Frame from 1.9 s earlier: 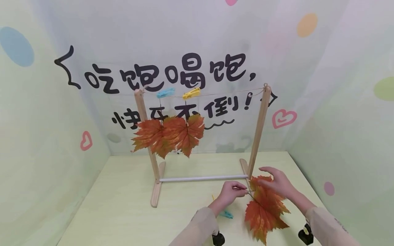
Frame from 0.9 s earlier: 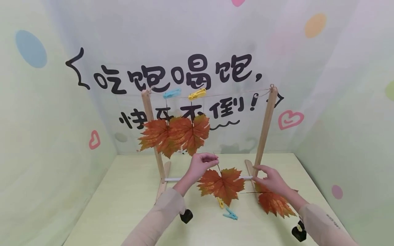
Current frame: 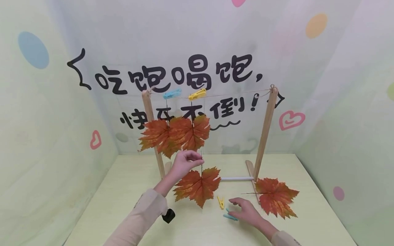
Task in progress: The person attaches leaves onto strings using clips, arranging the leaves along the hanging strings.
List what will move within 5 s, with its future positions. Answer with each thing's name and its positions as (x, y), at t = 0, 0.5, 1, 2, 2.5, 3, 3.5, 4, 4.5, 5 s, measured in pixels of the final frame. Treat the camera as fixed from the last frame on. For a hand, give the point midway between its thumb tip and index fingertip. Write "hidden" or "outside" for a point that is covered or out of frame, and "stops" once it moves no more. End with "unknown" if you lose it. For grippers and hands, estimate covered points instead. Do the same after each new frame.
red-orange maple leaf: (199, 185) (197, 185) (198, 186) (211, 182) (217, 171) (220, 152) (220, 138) (223, 135) stops
blue clothespin: (231, 215) (229, 213) (229, 211) (242, 176) (253, 156) (256, 133) (253, 122) (250, 117) (243, 105) (233, 95)
left hand: (196, 159) (194, 160) (195, 161) (204, 155) (211, 143) (213, 123) (213, 110) (213, 105) stops
right hand: (221, 205) (217, 211) (217, 209) (233, 176) (246, 154) (250, 132) (247, 121) (244, 116) (237, 103) (228, 92)

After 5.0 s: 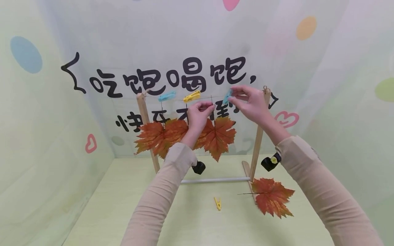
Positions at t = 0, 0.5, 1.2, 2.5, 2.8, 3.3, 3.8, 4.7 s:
blue clothespin: (227, 97) (222, 93) (217, 93) stops
left hand: (207, 105) (208, 104) (207, 105) (206, 106) (203, 108) (212, 123) (223, 140) (233, 176)
right hand: (222, 94) (219, 90) (216, 89) (216, 90) (223, 93) (239, 112) (248, 135) (259, 170)

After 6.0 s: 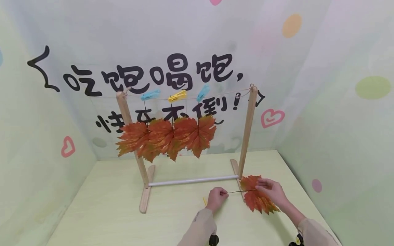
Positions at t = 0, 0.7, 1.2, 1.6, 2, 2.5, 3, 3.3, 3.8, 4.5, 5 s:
red-orange maple leaf: (259, 195) (255, 194) (243, 195) (231, 187) (225, 183) (205, 183) (185, 181) (177, 184) (168, 188) (164, 192) (168, 195)
left hand: (221, 194) (220, 187) (214, 172) (209, 166) (207, 164) (194, 159) (176, 157) (168, 159) (159, 163) (156, 167) (161, 167)
right hand: (249, 182) (251, 183) (250, 178) (247, 172) (245, 171) (235, 173) (217, 181) (208, 187) (201, 197) (200, 201) (202, 196)

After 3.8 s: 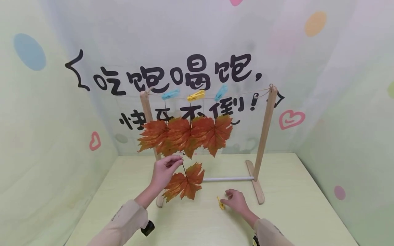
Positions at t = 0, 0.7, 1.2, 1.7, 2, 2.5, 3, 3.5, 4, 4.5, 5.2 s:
red-orange maple leaf: (186, 182) (183, 186) (187, 188) (191, 191) (195, 189) (202, 187) (215, 180) (226, 176) (232, 161) (236, 148) (242, 134)
yellow clothespin: (221, 203) (218, 200) (225, 196) (231, 186) (234, 179) (241, 166) (245, 153) (252, 143) (260, 127) (264, 113) (265, 100)
left hand: (177, 160) (174, 163) (179, 163) (184, 163) (188, 163) (199, 160) (210, 150) (221, 145) (229, 128) (234, 115) (239, 101)
right hand: (216, 196) (214, 200) (217, 195) (223, 182) (227, 175) (235, 163) (241, 151) (247, 141) (255, 125) (260, 113) (260, 99)

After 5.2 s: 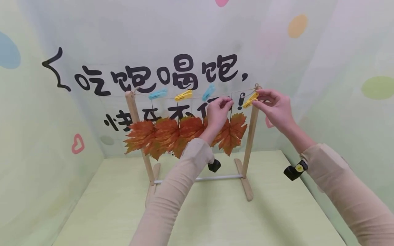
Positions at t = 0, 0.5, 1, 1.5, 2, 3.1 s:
yellow clothespin: (251, 100) (247, 87) (240, 86) (238, 87) stops
right hand: (246, 98) (243, 84) (238, 82) (236, 82) (234, 83) (238, 84)

